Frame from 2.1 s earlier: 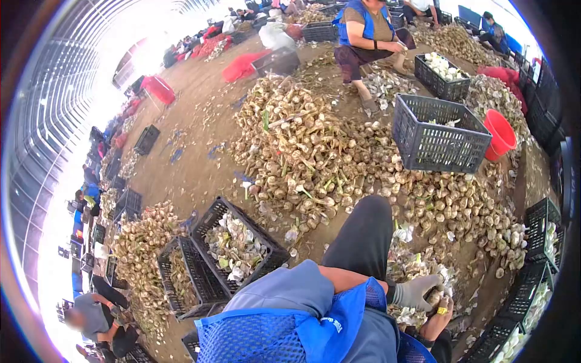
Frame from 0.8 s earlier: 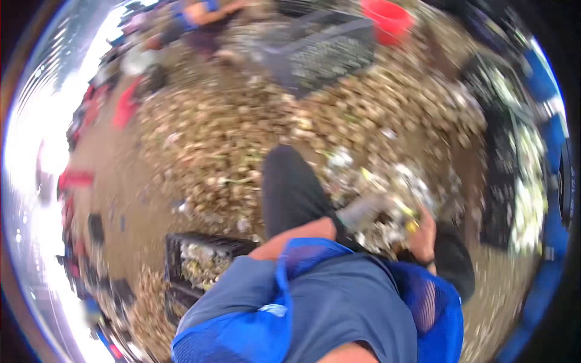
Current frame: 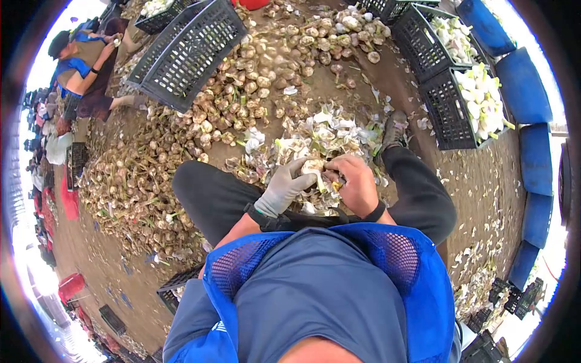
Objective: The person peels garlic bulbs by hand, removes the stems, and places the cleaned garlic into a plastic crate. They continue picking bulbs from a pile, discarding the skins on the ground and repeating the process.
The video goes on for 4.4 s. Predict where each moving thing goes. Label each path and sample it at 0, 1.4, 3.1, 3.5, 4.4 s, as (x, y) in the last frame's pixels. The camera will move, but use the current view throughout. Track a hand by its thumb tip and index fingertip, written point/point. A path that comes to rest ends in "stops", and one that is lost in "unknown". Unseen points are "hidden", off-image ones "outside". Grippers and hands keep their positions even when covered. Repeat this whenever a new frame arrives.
garlic bulb: hidden hidden hidden (248, 108) (325, 120)
left hand: (316, 176)/(317, 161) (322, 181)/(322, 176) (319, 131)/(319, 132) (256, 110)/(250, 108) (325, 126)/(316, 114)
right hand: (332, 176)/(330, 168) (337, 177)/(332, 169) (459, 74)/(449, 65) (362, 155)/(358, 147) (333, 143)/(340, 126)

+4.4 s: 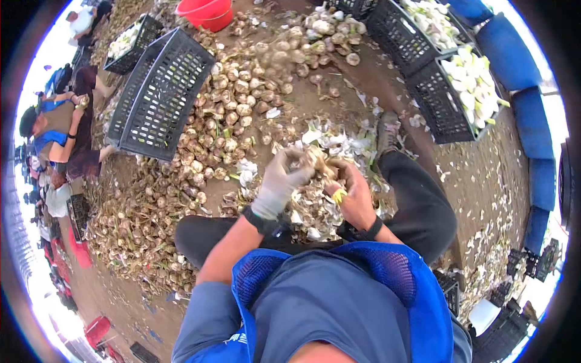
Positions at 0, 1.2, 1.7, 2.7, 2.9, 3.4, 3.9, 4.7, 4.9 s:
garlic bulb: (313, 161) (317, 209) (316, 208) (312, 231) (306, 221) (310, 218) (309, 222) stops
left hand: (314, 170)/(302, 154) (324, 228)/(305, 203) (323, 222)/(310, 197) (307, 243)/(312, 205) (300, 231)/(303, 199) (308, 225)/(310, 201) (313, 229)/(314, 210) (313, 228)/(311, 206) (311, 230)/(309, 207)
right hand: (325, 184)/(329, 164) (329, 200)/(324, 190) (333, 207)/(325, 190) (355, 182)/(351, 180) (355, 197)/(352, 180) (329, 220)/(325, 218) (319, 224)/(319, 213) (327, 213)/(328, 210) (323, 224)/(322, 219)

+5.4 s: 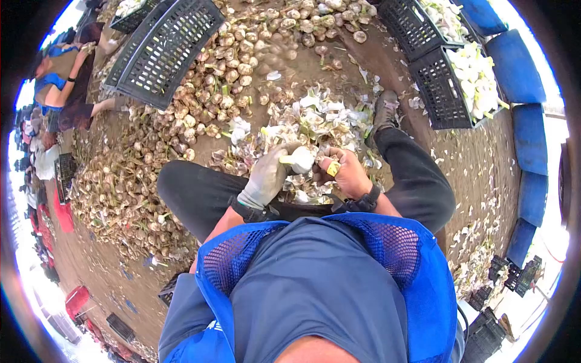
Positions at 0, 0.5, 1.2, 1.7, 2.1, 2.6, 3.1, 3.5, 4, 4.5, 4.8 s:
garlic bulb: (301, 160) (292, 163) (294, 164) (271, 155) (255, 166) (261, 168) (281, 155) (348, 134) hidden hidden hidden
garlic bulb with green stem: hidden hidden hidden hidden hidden hidden hidden hidden hidden (209, 69) (231, 64)
left hand: (286, 149)/(302, 147) (279, 151)/(296, 145) (291, 160)/(297, 145) (258, 148)/(275, 141) (247, 152)/(267, 152) (253, 151)/(265, 154) (264, 133)/(282, 132) (308, 126)/(313, 122) (260, 95)/(255, 93) (215, 64)/(213, 73) (239, 61)/(238, 63)
right hand: (319, 159)/(317, 160) (307, 167)/(305, 165) (305, 161)/(303, 162) (298, 165)/(299, 157) (268, 178)/(258, 171) (278, 211)/(276, 207) (299, 170)/(309, 147) (336, 137)/(342, 129) (365, 103)/(362, 95) (328, 108)/(327, 102) (314, 92)/(315, 86)

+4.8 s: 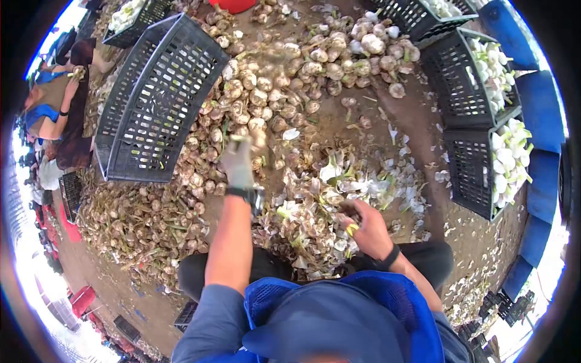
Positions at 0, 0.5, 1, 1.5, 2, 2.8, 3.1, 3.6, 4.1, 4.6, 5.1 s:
garlic bulb with green stem: (240, 140) (317, 245) (290, 287) (282, 301) (284, 289) (286, 298) (286, 290) (288, 291) (285, 261) (280, 239) (298, 181)
left hand: (250, 138)/(248, 137) (322, 268)/(312, 239) (294, 306)/(278, 290) (275, 320)/(285, 299) (270, 304)/(281, 287) (272, 309)/(287, 293) (270, 299)/(288, 284) (284, 309)/(296, 288) (284, 292)/(289, 282) (238, 233)/(244, 231) (298, 189)/(290, 183)
right hand: (342, 220)/(344, 206) (331, 251)/(323, 238) (291, 291)/(290, 283) (288, 317)/(279, 304) (297, 303)/(292, 297) (345, 276)/(343, 271) (312, 302)/(307, 296) (307, 307)/(300, 307) (307, 288)/(306, 285) (355, 264)/(350, 257) (351, 263)/(351, 252)

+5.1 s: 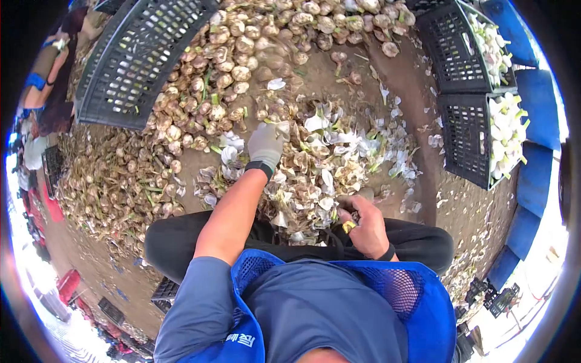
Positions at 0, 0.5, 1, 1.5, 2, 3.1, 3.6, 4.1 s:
garlic bulb with green stem: (281, 129) (275, 123) (296, 220) (276, 250) (269, 251) (255, 257) (260, 251) (250, 242)
left hand: (281, 137)/(273, 131) (279, 150)/(265, 138) (310, 246)/(295, 205) (274, 272)/(279, 232) (253, 248)/(272, 232) (247, 239)/(271, 229) (273, 244)/(270, 221) (234, 223)/(255, 227)
right hand: (341, 214)/(341, 200) (345, 219)/(345, 206) (312, 227)/(315, 215) (297, 267)/(289, 266) (282, 273)/(282, 274) (274, 277)/(270, 277) (271, 277)/(261, 278) (281, 262)/(283, 253)

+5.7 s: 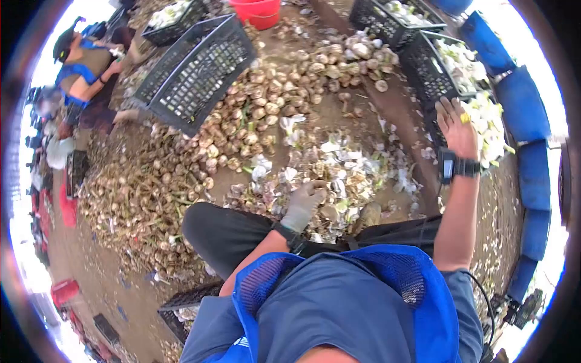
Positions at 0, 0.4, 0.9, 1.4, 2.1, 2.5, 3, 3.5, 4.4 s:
garlic bulb: hidden hidden (284, 133) (318, 131) (345, 190) (332, 195) (332, 198) (323, 199) (331, 197)
left hand: (325, 194)/(324, 185) (278, 154)/(270, 146) (297, 142)/(291, 135) (323, 136)/(322, 121) (347, 202)/(343, 178) (334, 207)/(331, 185) (330, 200)/(334, 187) (320, 193)/(325, 185) (325, 207)/(332, 187)
right hand: (454, 111)/(446, 98) (373, 170)/(370, 165) (369, 174)/(367, 166) (365, 172)/(362, 165) (360, 182)/(354, 178) (342, 188)/(340, 184) (346, 195)/(338, 181) (338, 197)/(334, 185) (353, 184)/(352, 181)

